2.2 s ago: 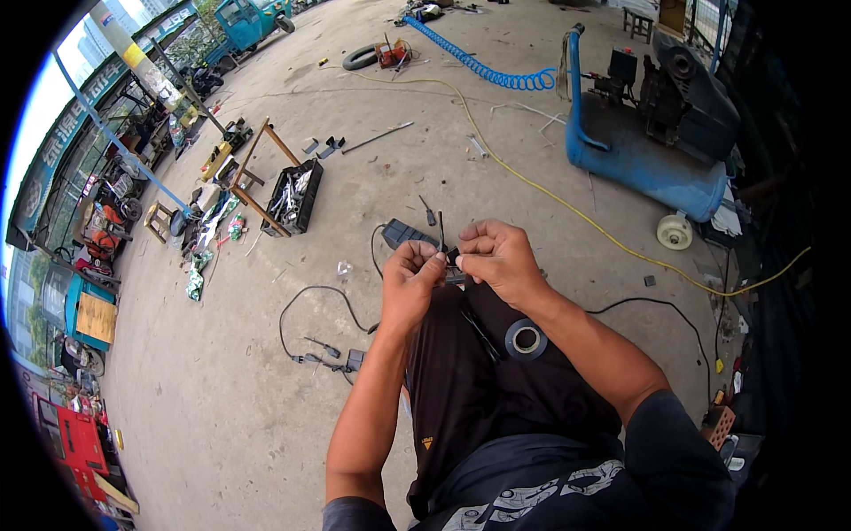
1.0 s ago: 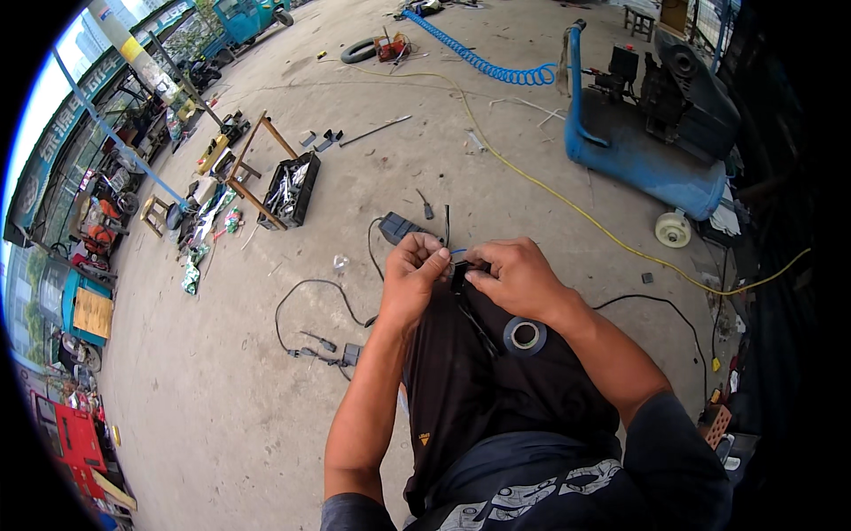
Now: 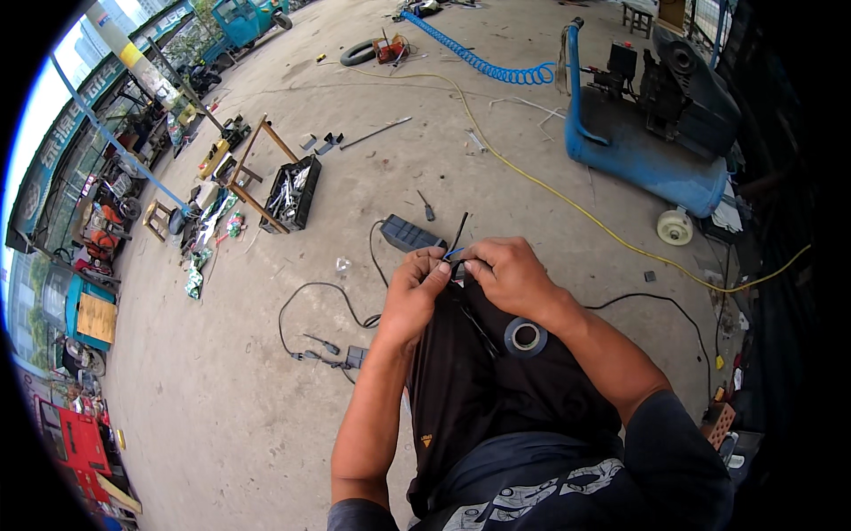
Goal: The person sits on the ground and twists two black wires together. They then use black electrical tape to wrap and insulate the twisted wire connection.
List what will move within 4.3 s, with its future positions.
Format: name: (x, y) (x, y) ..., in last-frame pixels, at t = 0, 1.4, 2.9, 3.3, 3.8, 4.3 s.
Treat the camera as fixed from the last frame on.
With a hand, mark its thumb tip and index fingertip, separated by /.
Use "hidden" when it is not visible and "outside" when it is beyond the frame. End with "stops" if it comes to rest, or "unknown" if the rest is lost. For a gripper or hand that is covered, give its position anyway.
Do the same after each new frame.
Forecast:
left hand: (446, 267)/(449, 277) (446, 268)/(449, 276) (436, 255)/(447, 261) (435, 255)/(446, 257) (431, 255)/(440, 254) (441, 256)/(446, 257)
right hand: (469, 262)/(471, 258) (468, 261)/(469, 258) (460, 257)/(468, 237) (461, 250)/(470, 231) (453, 289)/(459, 269) (466, 264)/(465, 254)

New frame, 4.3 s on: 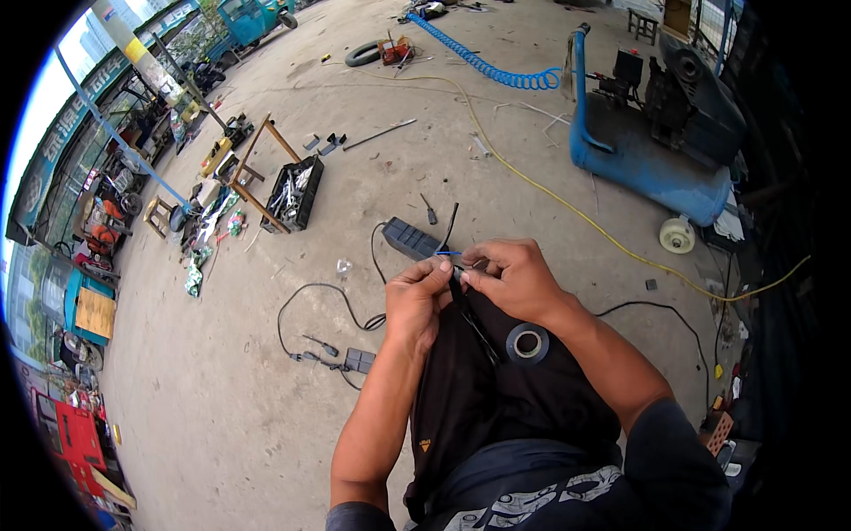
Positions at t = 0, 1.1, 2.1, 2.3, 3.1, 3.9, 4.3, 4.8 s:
right hand: (469, 271)/(468, 260) (466, 266)/(465, 264) (471, 271)/(470, 256) (469, 263)/(473, 243) (457, 290)/(458, 271) (458, 276)/(455, 260) (459, 276)/(459, 261) (465, 270)/(463, 252)

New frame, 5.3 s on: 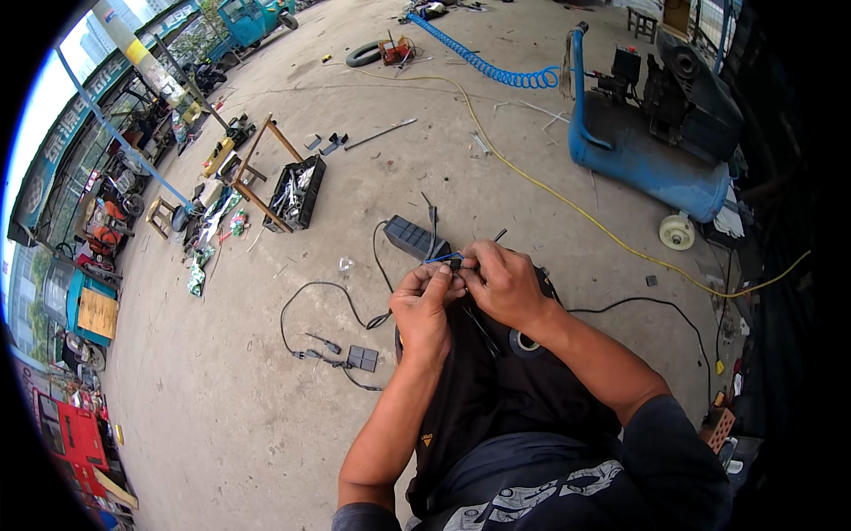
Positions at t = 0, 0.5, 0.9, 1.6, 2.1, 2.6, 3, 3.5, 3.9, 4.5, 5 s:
left hand: (443, 267)/(446, 267) (442, 263)/(446, 263) (440, 256)/(446, 260) (440, 265)/(443, 262) (442, 273)/(439, 263) (439, 271)/(435, 263) (440, 272)/(447, 279) (437, 268)/(439, 274) (428, 267)/(437, 275) (424, 261)/(430, 287) (432, 289)/(435, 270)
right hand: (469, 267)/(470, 255) (467, 258)/(473, 237) (460, 259)/(468, 244) (462, 278)/(460, 250) (455, 274)/(459, 267) (453, 270)/(464, 267) (452, 274)/(457, 268) (453, 276)/(455, 267) (457, 276)/(449, 264) (459, 281)/(445, 269) (455, 283)/(451, 269)

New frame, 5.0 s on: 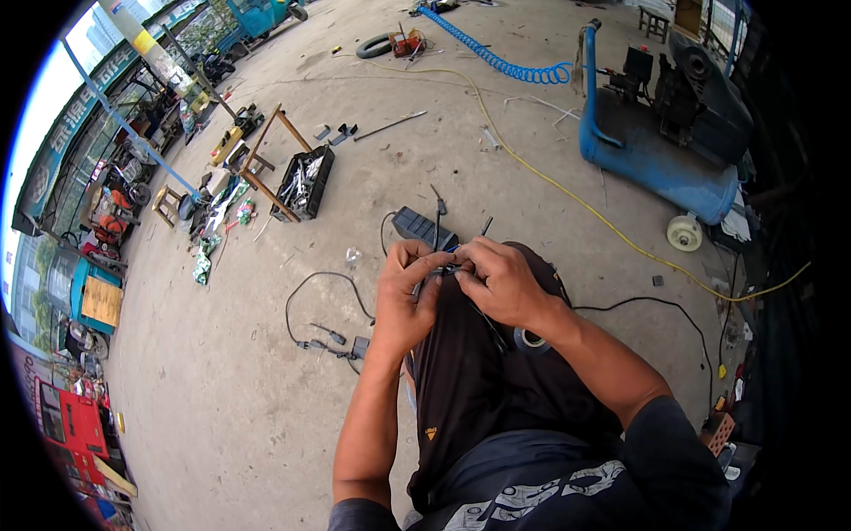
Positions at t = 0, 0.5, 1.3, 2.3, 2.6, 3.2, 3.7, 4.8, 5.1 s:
right hand: (463, 276)/(460, 261) (459, 275)/(461, 264) (460, 268)/(462, 267) (454, 280)/(463, 273) (454, 283)/(459, 275) (462, 287)/(461, 281) (456, 277)/(460, 270) (463, 270)/(465, 265) (464, 266)/(464, 260)

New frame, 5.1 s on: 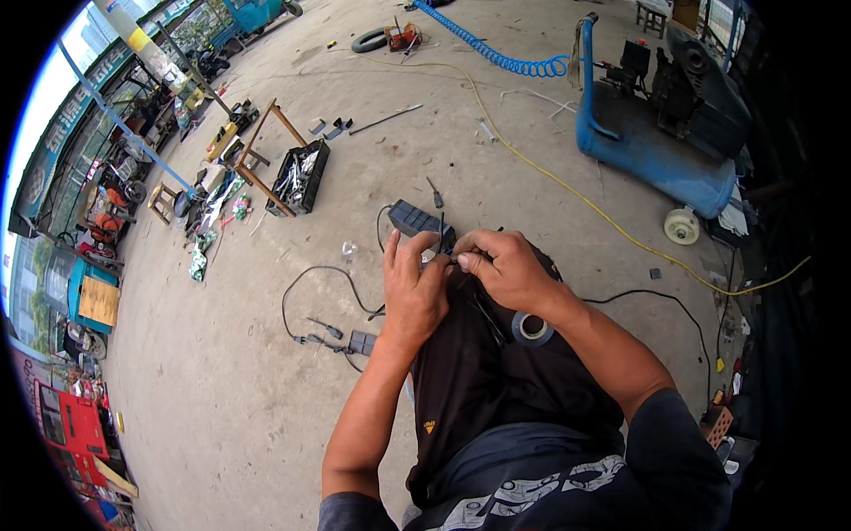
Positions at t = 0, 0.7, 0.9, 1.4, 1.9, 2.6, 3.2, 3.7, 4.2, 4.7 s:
black cable with spliced wires: (451, 260) (454, 261) (452, 260) (458, 256) (472, 249) (465, 258) stops
roll of black electrical tape: (533, 327) (533, 327) (533, 326) (530, 291) (508, 264) (506, 271) (506, 275) (496, 277) (500, 292) (501, 277)
left hand: (446, 270)/(445, 258) (449, 278)/(442, 266) (447, 280)/(441, 268) (441, 275)/(431, 261) (485, 284)/(483, 269) (473, 284)/(472, 278) (473, 278)/(462, 270) (469, 265)/(459, 274) (436, 250)/(436, 266) (411, 227)/(414, 244)
right hand: (462, 258)/(462, 252) (529, 272)/(529, 259) (540, 323)/(542, 294) (531, 289)/(531, 275) (507, 259)/(504, 245) (510, 267)/(513, 252) (509, 270)/(510, 257) (484, 285)/(485, 263) (488, 319)/(485, 267) (491, 291)/(473, 249)

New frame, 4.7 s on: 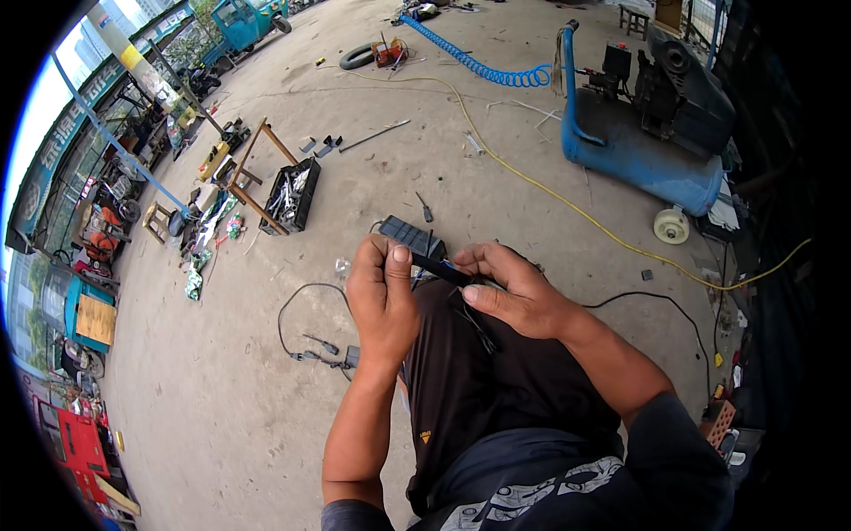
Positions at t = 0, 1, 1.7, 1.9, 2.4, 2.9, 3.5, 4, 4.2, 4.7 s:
black cable with spliced wires: (444, 268) (444, 268) (444, 268) (444, 268) (444, 268) (431, 267) (452, 281) (459, 281) (457, 282) (459, 275)
roll of black electrical tape: (484, 287) (508, 272) (500, 273) (499, 275) (483, 272) (478, 303) (476, 295) (480, 291) (476, 288) (473, 280)
left hand: (396, 243)/(401, 259) (353, 241)/(363, 256) (348, 263)/(363, 274) (354, 279)/(375, 281) (365, 293)/(395, 263) (431, 266)/(468, 267) (447, 277)/(461, 264) (470, 285)/(466, 264) (474, 290)/(463, 270) (461, 278)/(455, 279)
right hand: (478, 301)/(459, 261) (497, 280)/(486, 265) (499, 272)/(487, 272) (501, 269)/(489, 280) (484, 268)/(487, 282) (481, 298)/(488, 311) (490, 293)/(495, 299) (487, 289)/(497, 294) (481, 289)/(488, 293) (472, 275)/(484, 278)

